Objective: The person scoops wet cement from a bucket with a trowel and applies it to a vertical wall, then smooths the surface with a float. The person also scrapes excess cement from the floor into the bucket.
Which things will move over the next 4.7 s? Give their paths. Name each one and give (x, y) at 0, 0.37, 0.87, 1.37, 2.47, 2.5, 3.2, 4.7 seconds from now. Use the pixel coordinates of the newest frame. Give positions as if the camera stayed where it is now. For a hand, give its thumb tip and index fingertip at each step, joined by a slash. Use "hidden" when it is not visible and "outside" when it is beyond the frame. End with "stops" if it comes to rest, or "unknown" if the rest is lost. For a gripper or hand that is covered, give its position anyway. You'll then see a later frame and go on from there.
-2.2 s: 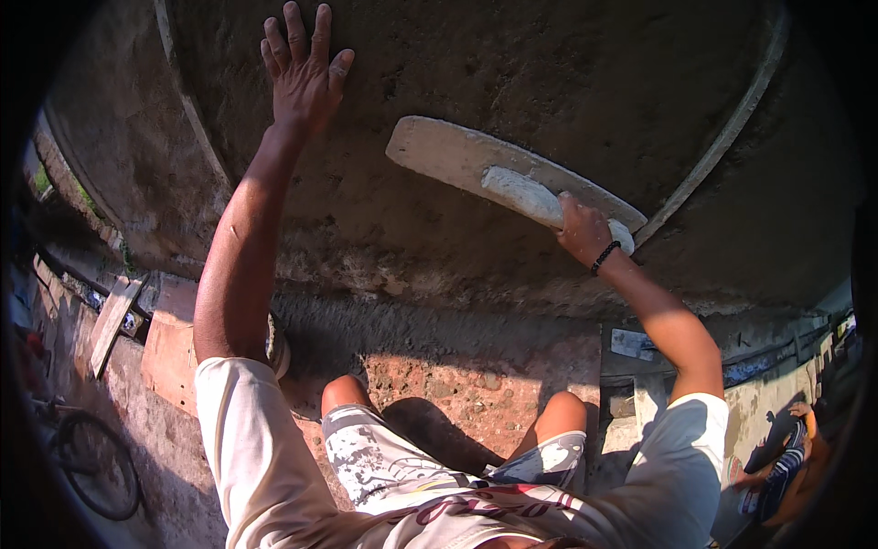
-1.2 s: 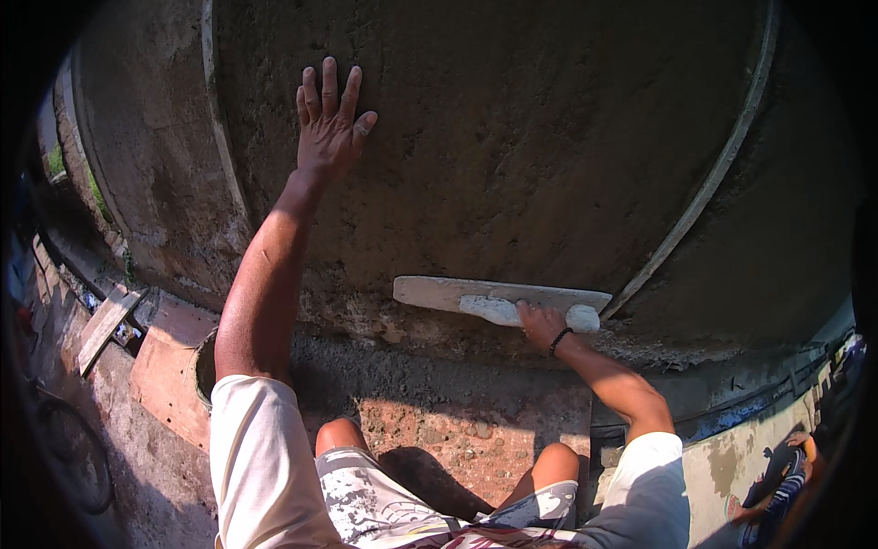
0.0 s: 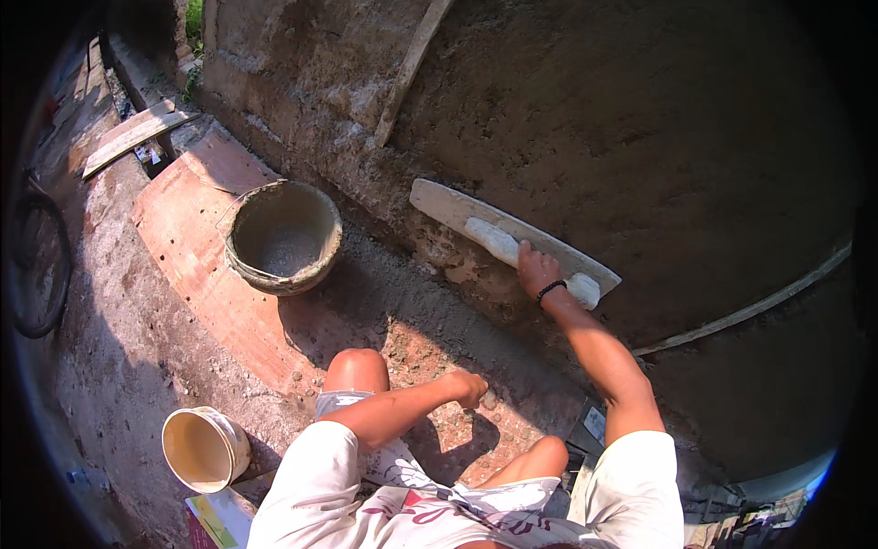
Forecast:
long plastering float: (512, 243) (693, 142) (661, 8) (692, 63) outside outside (712, 54) (705, 261)
left hand: (477, 409)/(480, 396) (463, 378)/(464, 365) (463, 369)/(463, 362) (460, 367)/(464, 357) (475, 364)/(474, 353) (476, 364)/(475, 353) (474, 367)/(478, 357) (459, 369)/(457, 358)
right hand: (527, 260)/(530, 249) (669, 193)/(688, 185) (660, 40)/(673, 41) (681, 119)/(697, 111) (708, 1)/(733, 0) (698, 6)/outside (707, 78)/(728, 59) (754, 223)/(761, 232)

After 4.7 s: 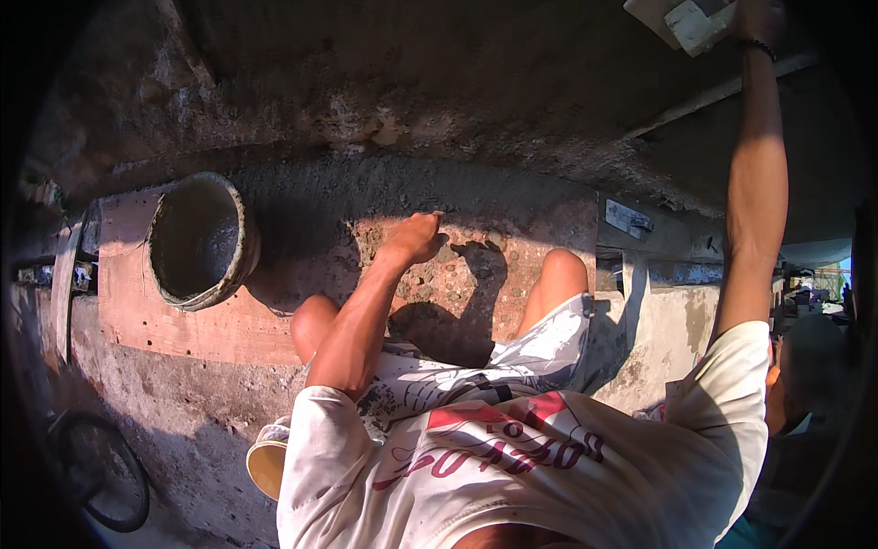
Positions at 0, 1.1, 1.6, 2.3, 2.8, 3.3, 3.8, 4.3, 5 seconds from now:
long plastering float: (679, 19) (542, 252) (607, 308) (601, 396) (606, 392) (613, 386) (628, 371) (611, 391) (631, 379)
left hand: (443, 236)/(436, 223) (536, 339)/(540, 313) (536, 345)/(546, 316) (543, 364)/(553, 334) (569, 364)/(567, 340) (582, 336)/(577, 319) (551, 366)/(564, 334) (521, 346)/(531, 313) (539, 349)/(550, 318)
right hand: outside (551, 295)/(559, 275) (606, 317)/(610, 312) (608, 401)/(609, 407) (611, 292)/(614, 288) (521, 255)/(499, 237) (610, 257)/(609, 242) (604, 388)/(606, 385) (570, 418)/(578, 411)

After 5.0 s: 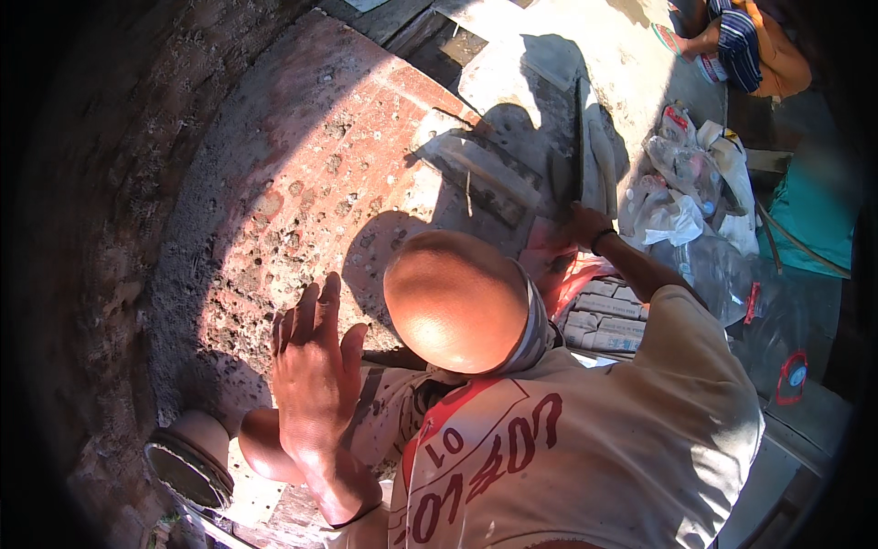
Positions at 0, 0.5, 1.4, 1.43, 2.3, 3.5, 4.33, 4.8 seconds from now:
pointed trowel with pale handle: hidden hidden hidden hidden (396, 126) (275, 111) (215, 198) (259, 137)
left hand: (358, 330)/(329, 277) (371, 333)/(342, 280) (386, 344)/(357, 294) (388, 344)/(360, 295) (399, 352)/(363, 305) (337, 336)/(317, 304) (313, 344)/(293, 315) (325, 334)/(304, 306)
right hand: (573, 223)/(577, 205) (611, 212)/(609, 199) (591, 224)/(592, 210) (586, 225)/(587, 211) (412, 172)/(424, 141) (289, 146)/(298, 135) (258, 227)/(242, 191) (265, 175)/(271, 160)

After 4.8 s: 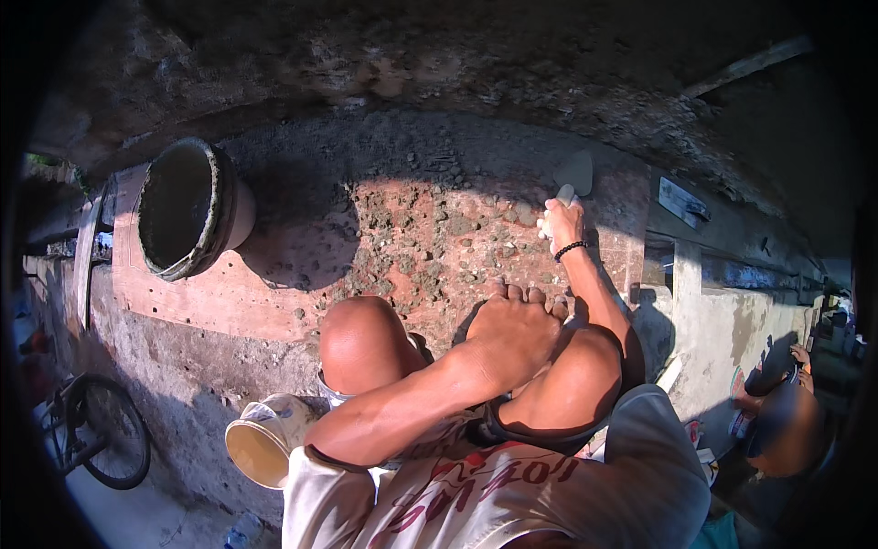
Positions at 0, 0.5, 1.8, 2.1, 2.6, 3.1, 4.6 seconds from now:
pointed trowel with pale handle: (572, 184) (541, 173) (473, 300) (471, 299) (474, 361) (427, 314) (384, 260)
left hand: (546, 339)/(544, 309) (527, 334)/(531, 297) (575, 356)/(561, 321) (561, 363)/(560, 320) (441, 253)/(396, 201) (366, 253)/(335, 202) (278, 260)/(275, 218)
right hand: (546, 202)/(554, 200) (519, 201)/(538, 184) (539, 321)/(528, 294) (527, 313)/(518, 283) (510, 346)/(500, 333) (474, 304)/(465, 294) (427, 258)/(413, 239)

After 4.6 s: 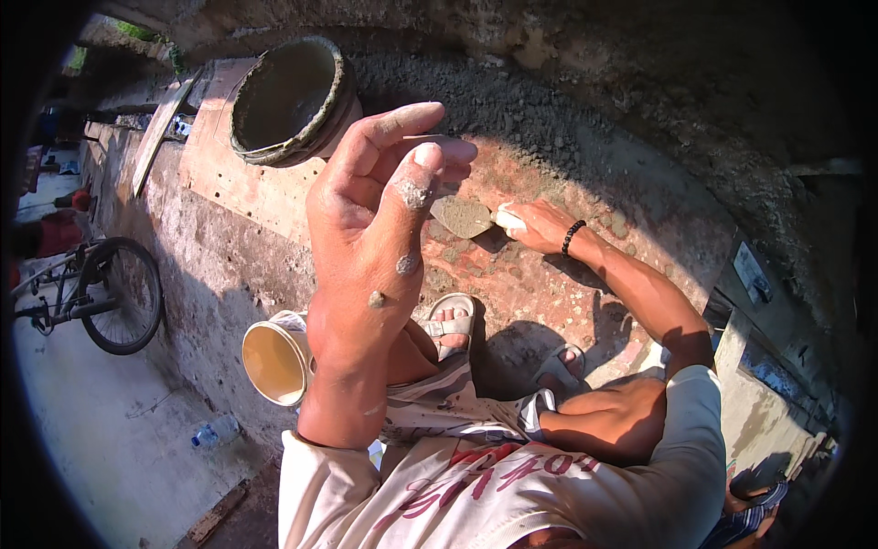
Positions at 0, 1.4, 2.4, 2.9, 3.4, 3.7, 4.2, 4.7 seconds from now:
pointed trowel with pale handle: (475, 217) (516, 108) (475, 205) (483, 103) (449, 76) (340, 30) (453, 193) (433, 182)
left hand: (436, 147)/(436, 112) (546, 308)/(565, 266) (595, 325)/(599, 296) (585, 295)/(590, 262) (585, 290)/(585, 269) (602, 289)/(603, 271) (623, 320)/(630, 300) (635, 305)/(635, 283)
right hand: (517, 230)/(508, 208) (545, 116)/(543, 96) (520, 205)/(506, 181) (501, 111)/(498, 96) (477, 82)/(481, 68) (389, 47)/(366, 22) (503, 200)/(488, 178) (461, 162)/(456, 164)

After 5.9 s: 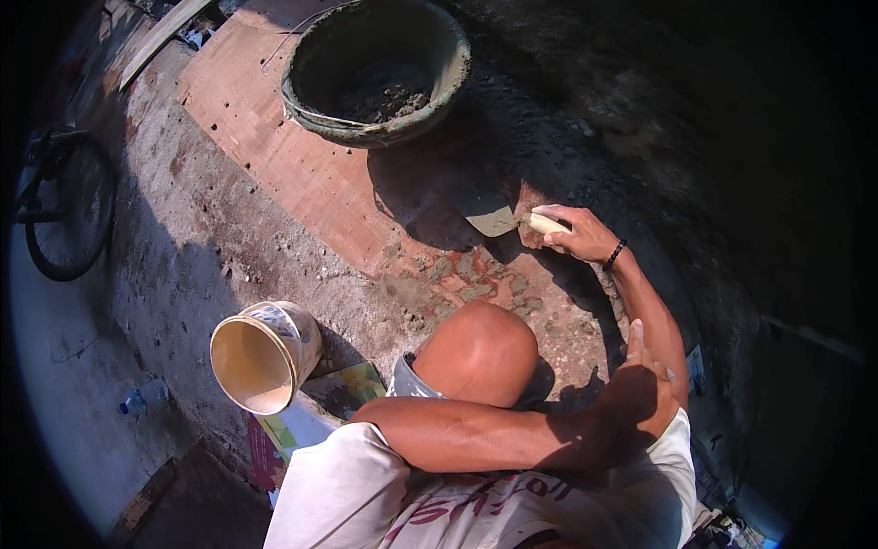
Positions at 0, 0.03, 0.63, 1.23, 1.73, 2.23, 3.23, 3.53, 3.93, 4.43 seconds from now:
pointed trowel with pale handle: (505, 218) (504, 221) (532, 130) (498, 13) (495, 179) (492, 95) (568, 73) (525, 163) (592, 224) (571, 255)
left hand: (661, 394)/(661, 376) (662, 394)/(662, 375) (671, 365)/(680, 330) (701, 373)/(716, 350) (698, 367)/(717, 337) (690, 368)/(711, 338) (696, 426)/(720, 401) (670, 501)/(706, 465) outside outside
right hand: (550, 234)/(538, 207) (551, 239)/(539, 212) (552, 150)/(556, 127) (548, 97)/(539, 52) (538, 191)/(527, 169) (515, 111)/(517, 94) (580, 145)/(580, 129) (546, 190)/(532, 193) (597, 254)/(588, 249) (594, 294)/(601, 273)

